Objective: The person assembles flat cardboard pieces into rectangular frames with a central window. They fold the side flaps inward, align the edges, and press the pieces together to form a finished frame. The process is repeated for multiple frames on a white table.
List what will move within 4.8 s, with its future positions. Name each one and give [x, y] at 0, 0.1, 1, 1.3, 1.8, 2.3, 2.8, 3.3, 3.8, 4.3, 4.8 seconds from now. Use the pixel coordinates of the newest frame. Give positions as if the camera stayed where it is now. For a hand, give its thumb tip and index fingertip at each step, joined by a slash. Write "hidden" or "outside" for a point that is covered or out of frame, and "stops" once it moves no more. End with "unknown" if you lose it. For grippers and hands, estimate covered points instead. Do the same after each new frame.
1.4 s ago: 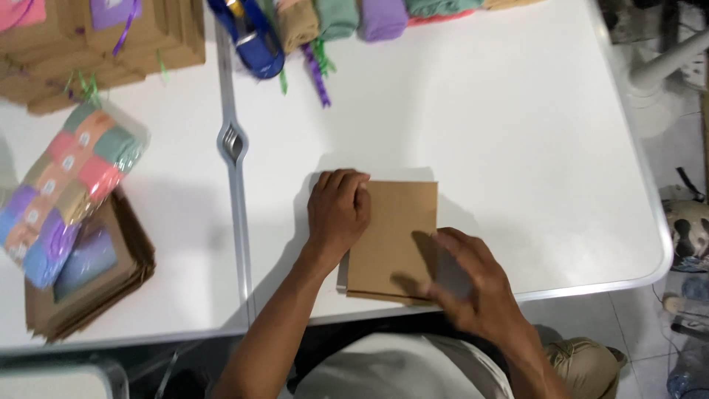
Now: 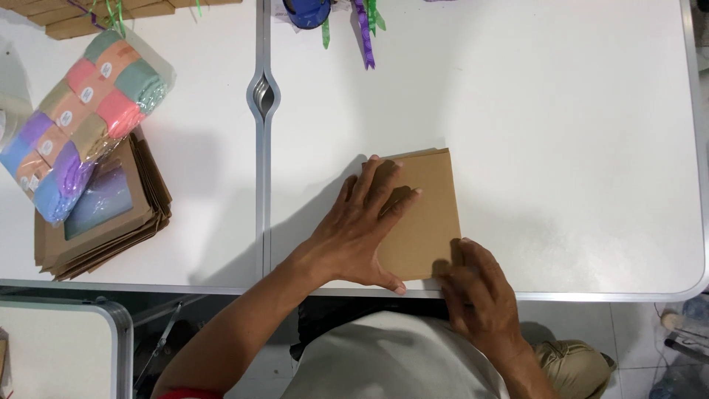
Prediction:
brown cardboard frame box: [413, 216] [417, 214] [418, 209] [420, 211] [418, 206] [418, 205] [418, 209] [417, 205] [421, 204] [414, 211] [403, 195]
left hand: [402, 298]/[418, 191] [399, 293]/[417, 193] [388, 270]/[392, 243] [397, 270]/[391, 247] [427, 182]/[423, 158] [435, 163]/[431, 150] [401, 159]/[417, 138] [407, 165]/[402, 141] [408, 165]/[405, 145] [402, 175]/[393, 160] [380, 168]/[374, 158]
right hand: [445, 277]/[452, 269] [447, 280]/[470, 251] [455, 273]/[463, 248] [458, 238]/[468, 217] [432, 270]/[450, 230] [453, 261]/[457, 235] [405, 279]/[464, 223] [448, 249]/[468, 238] [422, 265]/[470, 223] [427, 273]/[457, 201] [417, 239]/[446, 200]

